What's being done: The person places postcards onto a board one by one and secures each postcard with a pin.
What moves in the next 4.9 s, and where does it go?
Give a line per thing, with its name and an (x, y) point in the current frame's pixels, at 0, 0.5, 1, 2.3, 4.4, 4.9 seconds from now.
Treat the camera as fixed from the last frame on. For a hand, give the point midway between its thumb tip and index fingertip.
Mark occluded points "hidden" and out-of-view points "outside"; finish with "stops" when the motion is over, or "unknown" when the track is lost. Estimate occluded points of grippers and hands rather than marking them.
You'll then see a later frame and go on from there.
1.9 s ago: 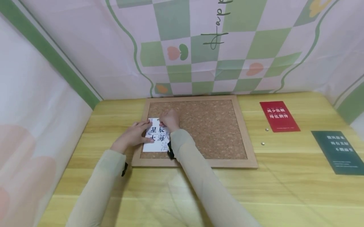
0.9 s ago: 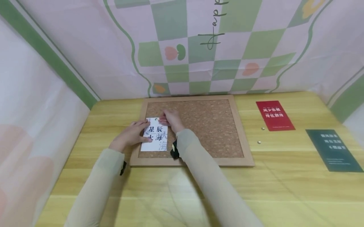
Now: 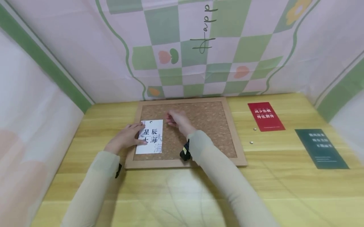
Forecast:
right hand: (175, 114) (174, 118) (174, 123) (202, 120) (285, 114) (284, 116)

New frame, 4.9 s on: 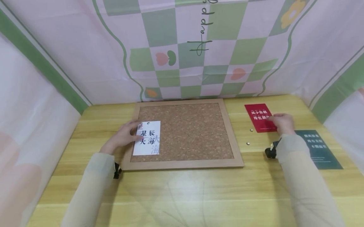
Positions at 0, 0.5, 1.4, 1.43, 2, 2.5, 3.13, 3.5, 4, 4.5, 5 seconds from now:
red postcard: (262, 118) (262, 118) (261, 118) (261, 118) (261, 117) (261, 118) (262, 117) (261, 113) (250, 108) (230, 109) (208, 120)
left hand: (149, 129) (143, 124) stops

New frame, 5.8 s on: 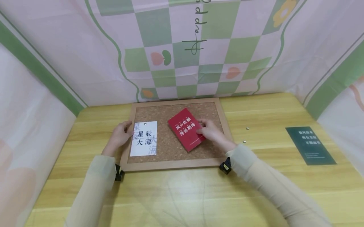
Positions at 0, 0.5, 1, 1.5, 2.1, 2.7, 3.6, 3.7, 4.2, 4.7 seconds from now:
red postcard: (187, 129) (183, 131) (178, 133) (175, 134) stops
right hand: (204, 125) (200, 130) (194, 135) (191, 135) (192, 134) (191, 133) (191, 133) (191, 133) (192, 133) (207, 124)

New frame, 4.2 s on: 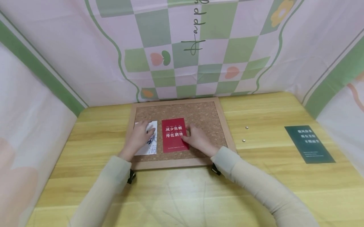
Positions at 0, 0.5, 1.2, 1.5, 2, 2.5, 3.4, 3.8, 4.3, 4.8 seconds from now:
small metal pin: (247, 127) (247, 127) (247, 127) (246, 127) (246, 127) (246, 127) (248, 128) (248, 128) (247, 123) (242, 120)
left hand: (160, 124) (172, 130) (176, 133) stops
right hand: (191, 132) (206, 123) (248, 115) (252, 119) (251, 125) (252, 126) (256, 128) (256, 127) (254, 123) (248, 119)

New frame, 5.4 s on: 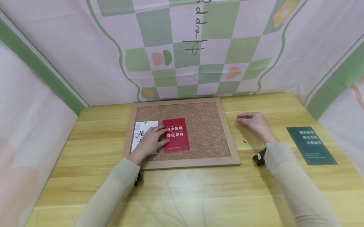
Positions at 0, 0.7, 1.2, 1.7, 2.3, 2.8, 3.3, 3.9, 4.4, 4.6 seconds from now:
small metal pin: (238, 118) (227, 117) (220, 116) (216, 117) (210, 117) (205, 120) (203, 104) stops
right hand: (244, 118) (234, 117) (227, 115) (222, 115) (218, 115) (212, 117) (217, 111) (215, 106) (212, 103) (212, 103)

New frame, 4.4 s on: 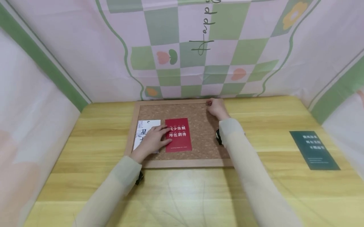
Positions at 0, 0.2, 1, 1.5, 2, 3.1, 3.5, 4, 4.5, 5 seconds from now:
small metal pin: (207, 103) (207, 103) (207, 104) (207, 106) (207, 104) (198, 103) (196, 103) (193, 105) (187, 107) (179, 117)
right hand: (215, 104) (215, 104) (213, 106) (214, 108) (215, 105) (205, 102) (204, 102) (200, 104) (194, 107) (187, 115)

